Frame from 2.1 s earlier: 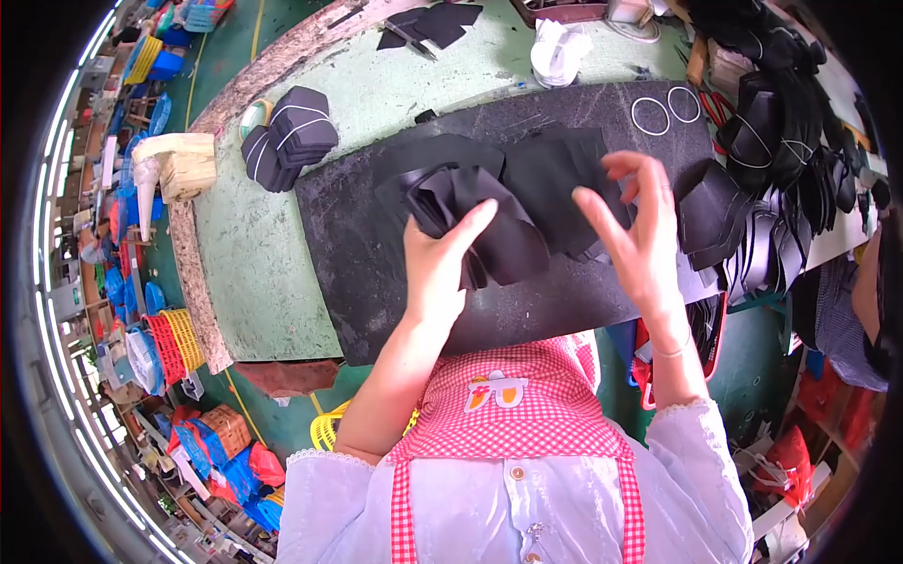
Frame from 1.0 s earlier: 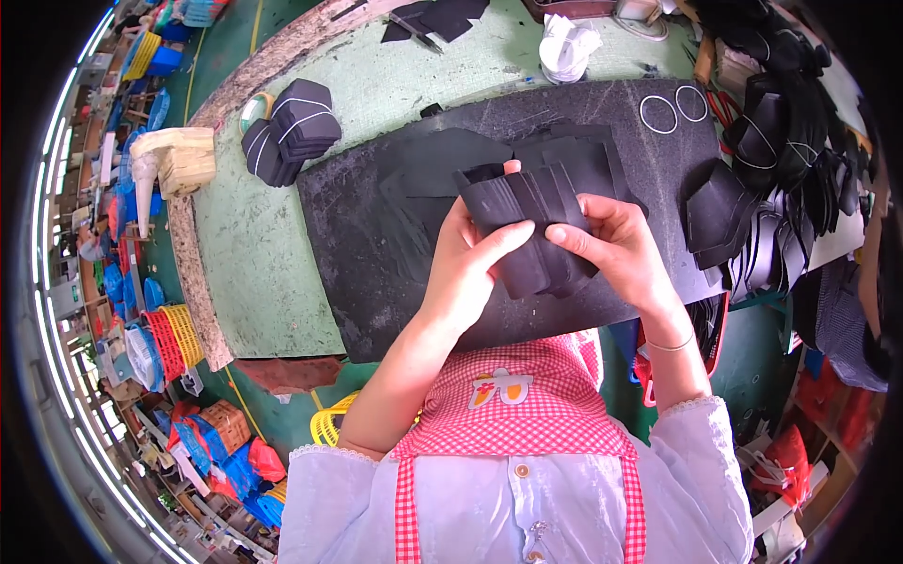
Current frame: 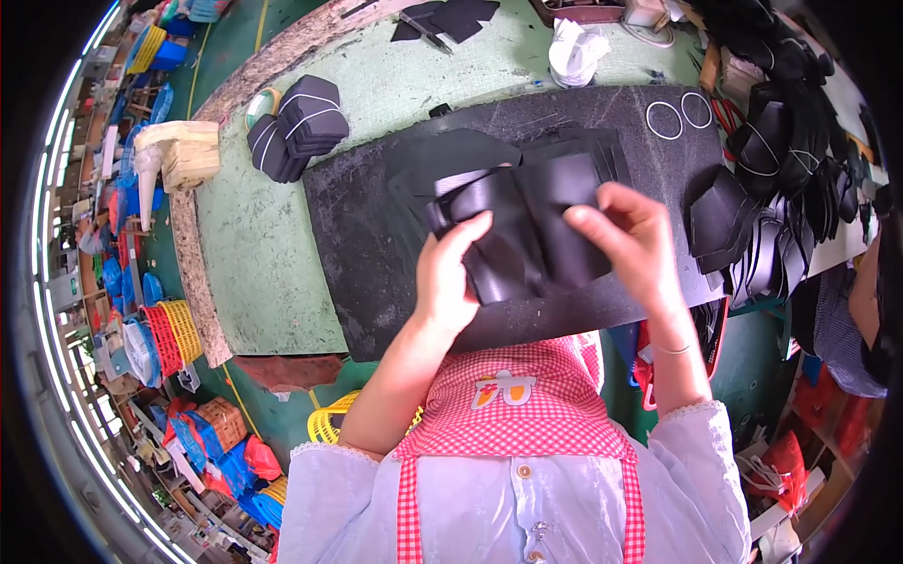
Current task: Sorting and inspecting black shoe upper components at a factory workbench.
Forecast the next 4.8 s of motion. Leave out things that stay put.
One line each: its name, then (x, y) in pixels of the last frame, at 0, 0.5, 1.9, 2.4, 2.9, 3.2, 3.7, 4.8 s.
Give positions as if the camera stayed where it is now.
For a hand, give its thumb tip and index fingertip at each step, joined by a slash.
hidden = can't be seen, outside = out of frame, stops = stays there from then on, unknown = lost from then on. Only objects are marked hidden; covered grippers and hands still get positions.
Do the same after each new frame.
loose stack of black leather pieces: (494, 237) (423, 249) (378, 248) (410, 236) (418, 237) (417, 239) (411, 236) (435, 231)
left hand: (481, 215)/(492, 181) (392, 232)/(416, 214) (379, 236)/(366, 202) (390, 242)/(396, 226) (393, 234)/(391, 212) (400, 233)/(389, 215) (387, 224)/(392, 208) (388, 220)/(403, 205)
right hand: (568, 221)/(588, 231) (472, 217)/(483, 207) (403, 246)/(428, 218) (431, 220)/(445, 209) (439, 221)/(451, 194) (433, 224)/(433, 209) (430, 216)/(441, 194) (436, 209)/(443, 189)

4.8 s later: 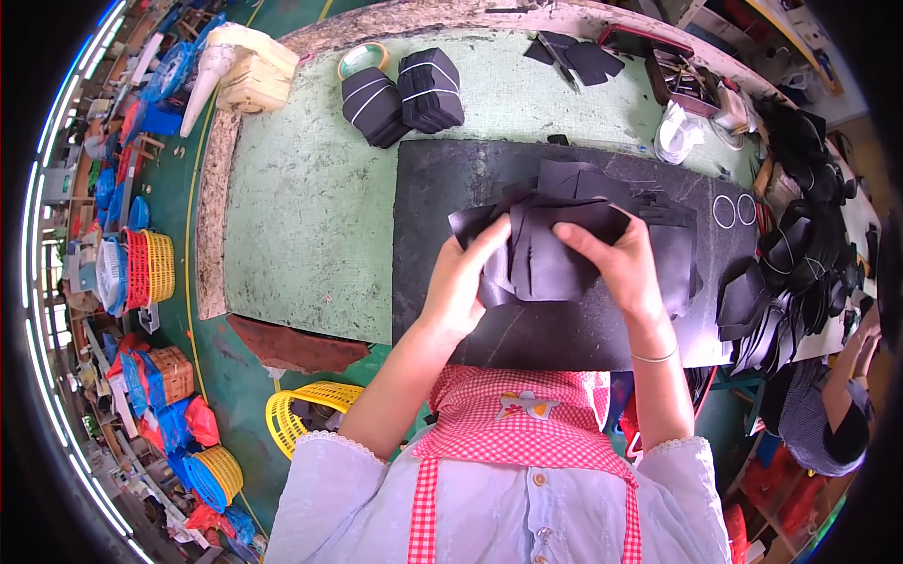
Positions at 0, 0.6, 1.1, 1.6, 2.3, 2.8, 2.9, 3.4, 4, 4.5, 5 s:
thick bundle of black leather pieces: (430, 90) (427, 83) (529, 111) (593, 155) (628, 260) (530, 206) (504, 181) (444, 169) (526, 147) (534, 228) (605, 259)
small stack of black leather pieces: hidden hidden hidden hidden hidden hidden hidden hidden (442, 162) (445, 190) (445, 190)
white rubber band: (430, 90) (430, 86) (525, 106) (591, 154) (723, 207) hidden hidden hidden hidden hidden (757, 169)
left hand: (502, 223)/(512, 214) (463, 97)/(401, 63) (529, 142)/(476, 65) (591, 202)/(546, 84) (618, 324)/(661, 167) (511, 182)/(530, 133) (439, 141)/(493, 126) (441, 159)/(428, 124) (472, 175)/(446, 126) (565, 236)/(533, 155) (630, 268)/(613, 198)
right hand: (558, 229)/(562, 213) (579, 216)/(615, 169) (576, 160)/(585, 127) (656, 191)/(648, 221) (750, 164)/(753, 187) (565, 245)/(543, 165) (535, 224)/(521, 144) (438, 216)/(470, 145) (535, 151)/(549, 119) (564, 254)/(556, 243) (641, 268)/(631, 245)

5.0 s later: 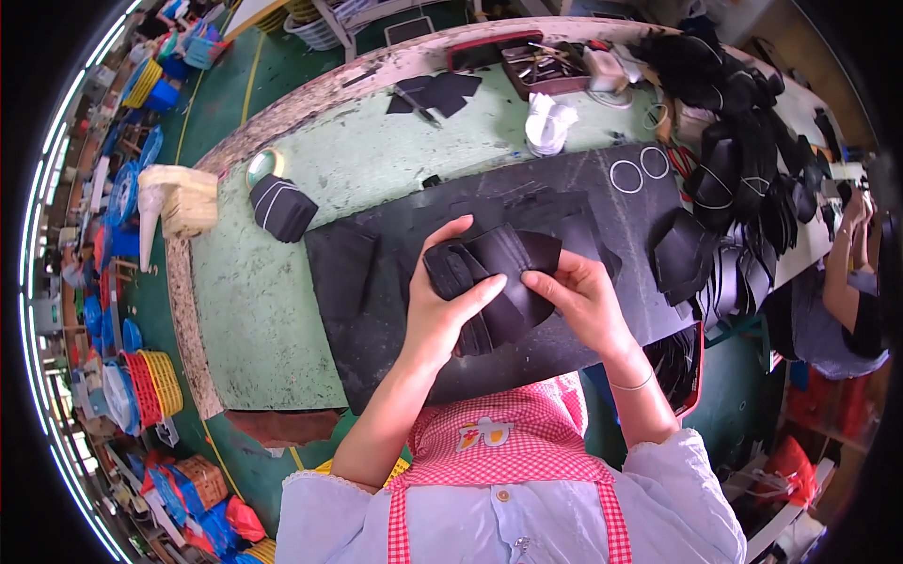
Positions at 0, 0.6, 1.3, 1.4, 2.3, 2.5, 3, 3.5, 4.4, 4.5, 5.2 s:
thick bundle of black leather pieces: (487, 282) (472, 281) (496, 265) (498, 275) (456, 293) (426, 299) (387, 306) (380, 306) (392, 308) stops
left hand: (506, 284)/(474, 223) (503, 268)/(474, 215) (537, 270)/(497, 207) (530, 269)/(489, 201) (453, 285)/(455, 222) (399, 286)/(411, 234) (371, 291)/(369, 252) (369, 294)/(363, 257) (377, 297)/(376, 260) (376, 299)/(377, 264) (371, 293)/(362, 255)
right hand: (527, 277)/(515, 258) (583, 250)/(585, 222) (524, 305)/(532, 286) (531, 289)/(529, 280) (537, 262)/(559, 246) (468, 276)/(499, 281) (421, 294)/(441, 278) (421, 294)/(438, 282) (426, 282)/(448, 273) (431, 281)/(453, 273) (437, 266)/(438, 256)

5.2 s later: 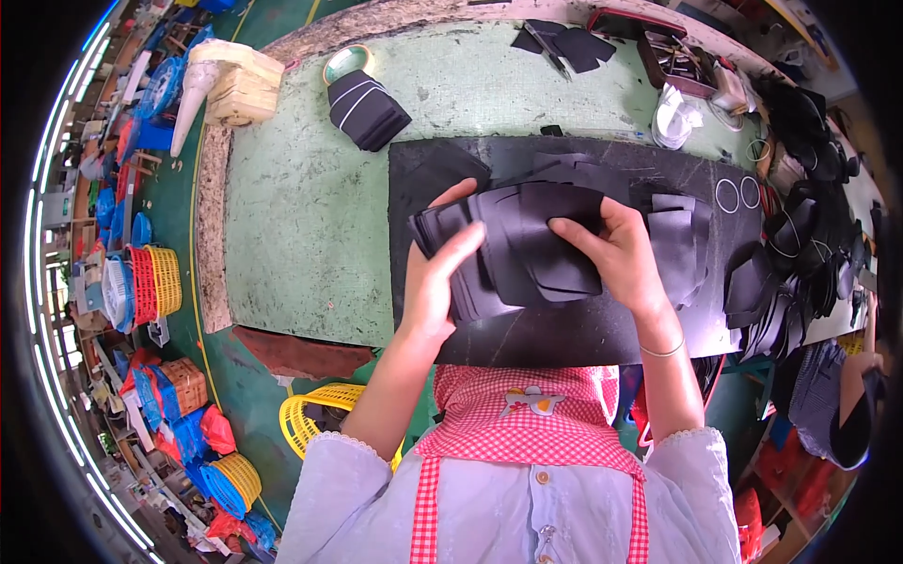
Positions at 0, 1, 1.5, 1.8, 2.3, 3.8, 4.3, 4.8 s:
thick bundle of black leather pieces: (494, 251) (484, 258) (478, 249) (464, 248) (484, 257) (607, 273) (621, 270) (597, 262)
left hand: (481, 232)/(470, 185) (487, 239)/(471, 186) (469, 232)/(452, 183) (468, 237)/(444, 190) (478, 238)/(464, 191) (584, 212)/(609, 185) (643, 260)/(628, 194) (595, 210)/(608, 178)
right hand: (557, 222)/(555, 211) (540, 242)/(549, 246) (567, 227)/(564, 209) (569, 219)/(580, 188) (542, 237)/(550, 239) (622, 279)/(637, 251) (653, 274)/(662, 258) (697, 247)/(720, 253)

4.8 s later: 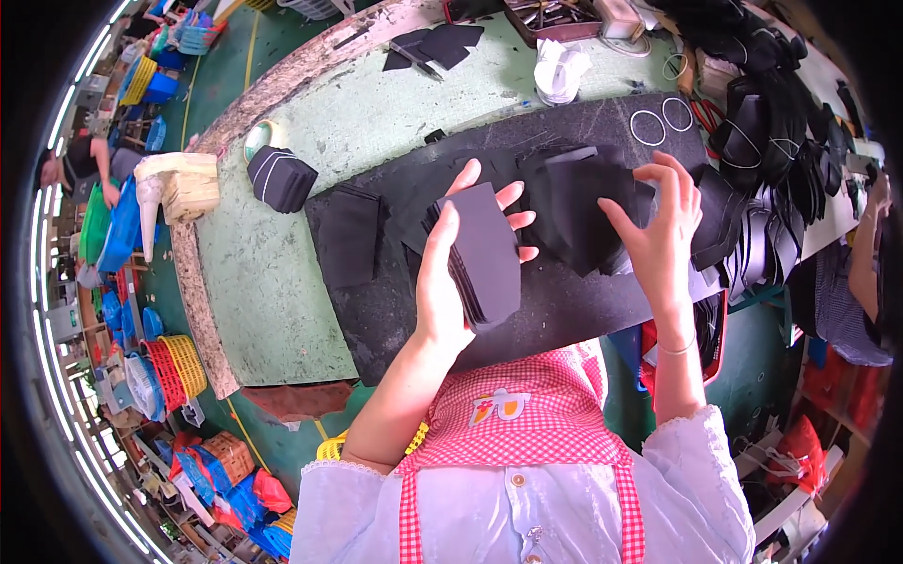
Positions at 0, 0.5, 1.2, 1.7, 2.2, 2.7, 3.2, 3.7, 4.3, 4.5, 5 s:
thick bundle of black leather pieces: (480, 254) (513, 256) (494, 253) (493, 246) (479, 250) (480, 246) (508, 247) (485, 257) (427, 273) (411, 272) (370, 270)
left hand: (449, 207)/(474, 166) (524, 236)/(505, 168) (523, 230)/(492, 164) (524, 227)/(490, 169) (505, 220)/(487, 167) (505, 221)/(486, 169) (533, 243)/(504, 172) (485, 241)/(494, 184) (408, 260)/(411, 219) (392, 260)/(387, 224) (361, 253)/(349, 223)
right hand: (609, 196)/(639, 194) (536, 263)/(536, 258) (576, 231)/(587, 160) (548, 247)/(565, 170) (564, 226)/(573, 203) (564, 235)/(552, 184) (528, 274)/(546, 267) (566, 242)/(610, 246) (467, 236)/(479, 228) (440, 238)/(447, 219) (438, 213)/(455, 164)

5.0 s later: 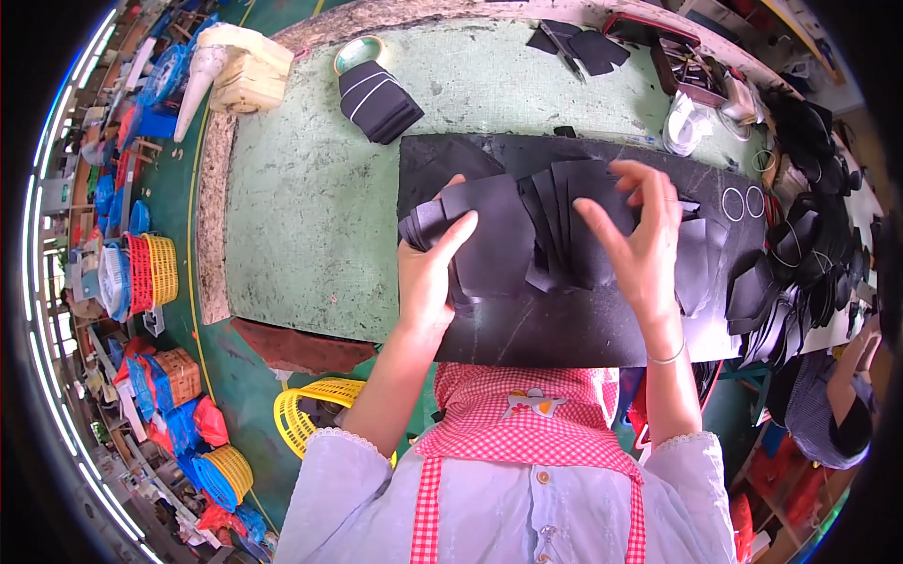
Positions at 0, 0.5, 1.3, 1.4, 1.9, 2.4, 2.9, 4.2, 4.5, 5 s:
thick bundle of black leather pieces: (477, 237) (506, 238) (512, 237) (513, 237) (488, 232) (483, 233) (517, 242) (489, 249) (516, 252) (524, 252)
left hand: (479, 216)/(465, 179) (510, 230)/(508, 209) (523, 244)/(511, 214) (522, 245)/(511, 214) (490, 240)/(472, 204) (490, 240)/(474, 206) (515, 234)/(505, 199) (500, 229)/(490, 195) (509, 218)/(514, 186) (504, 220)/(515, 191)
right hand: (577, 210)/(612, 172) (563, 226)/(568, 222) (577, 219)/(571, 212) (582, 218)/(576, 204) (603, 214)/(616, 169) (590, 208)/(599, 219) (576, 222)/(582, 214) (605, 208)/(617, 188) (560, 238)/(574, 232) (578, 220)/(577, 223)

